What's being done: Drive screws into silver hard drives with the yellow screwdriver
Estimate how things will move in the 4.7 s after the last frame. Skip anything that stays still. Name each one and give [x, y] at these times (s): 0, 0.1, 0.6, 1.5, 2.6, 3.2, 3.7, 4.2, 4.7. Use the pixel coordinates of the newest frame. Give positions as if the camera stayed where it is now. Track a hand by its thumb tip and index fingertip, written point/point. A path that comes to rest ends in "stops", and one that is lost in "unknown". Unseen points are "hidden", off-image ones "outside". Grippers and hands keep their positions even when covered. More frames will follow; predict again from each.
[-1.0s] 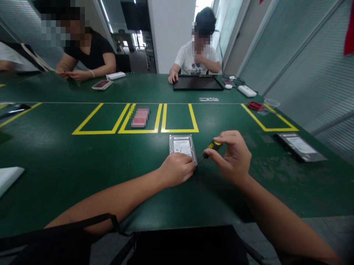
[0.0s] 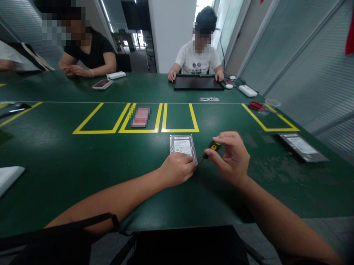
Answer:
right hand: [208, 151]/[213, 140] [211, 151]/[212, 140] [211, 149]/[214, 138] [219, 149]/[211, 137] [209, 152]/[212, 136] [207, 151]/[207, 138] [205, 150]/[204, 140] [207, 153]/[210, 138] [213, 151]/[213, 137]

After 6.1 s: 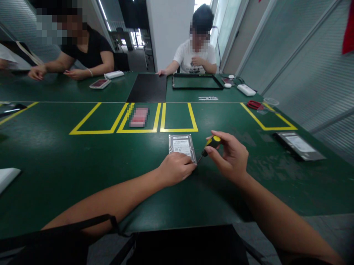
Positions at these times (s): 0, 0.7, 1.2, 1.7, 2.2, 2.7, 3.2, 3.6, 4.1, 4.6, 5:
yellow and black screwdriver: hidden [207, 138] [201, 144] stops
silver hard drive: [182, 149] [182, 149] [182, 150] [182, 151] [182, 151] [182, 152] [179, 158] [176, 161] [177, 161] [176, 161] [178, 158]
left hand: [193, 167]/[193, 166] [193, 168]/[190, 168] [199, 183]/[198, 180] [179, 163]/[182, 159] [164, 150]/[167, 134] [162, 149]/[168, 131] [156, 142]/[163, 136] [155, 144]/[163, 137] [155, 146]/[164, 141] [155, 145]/[162, 144] [155, 144]/[159, 147]
right hand: [207, 149]/[212, 133] [205, 142]/[204, 135] [204, 148]/[198, 144] [203, 154]/[199, 150] [202, 150]/[194, 141] [189, 148]/[187, 138] [171, 167]/[178, 140] [166, 177]/[170, 142] [167, 176]/[171, 142] [168, 173]/[172, 143] [171, 169]/[175, 138]

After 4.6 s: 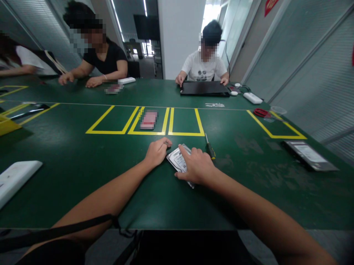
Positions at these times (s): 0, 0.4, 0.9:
silver hard drive: [184, 163] [187, 160] [214, 154]
left hand: [164, 146]/[170, 146] [165, 145]/[168, 149] [171, 150]/[170, 155]
right hand: [176, 174]/[180, 145] [179, 170]/[183, 141] [206, 161]/[211, 134]

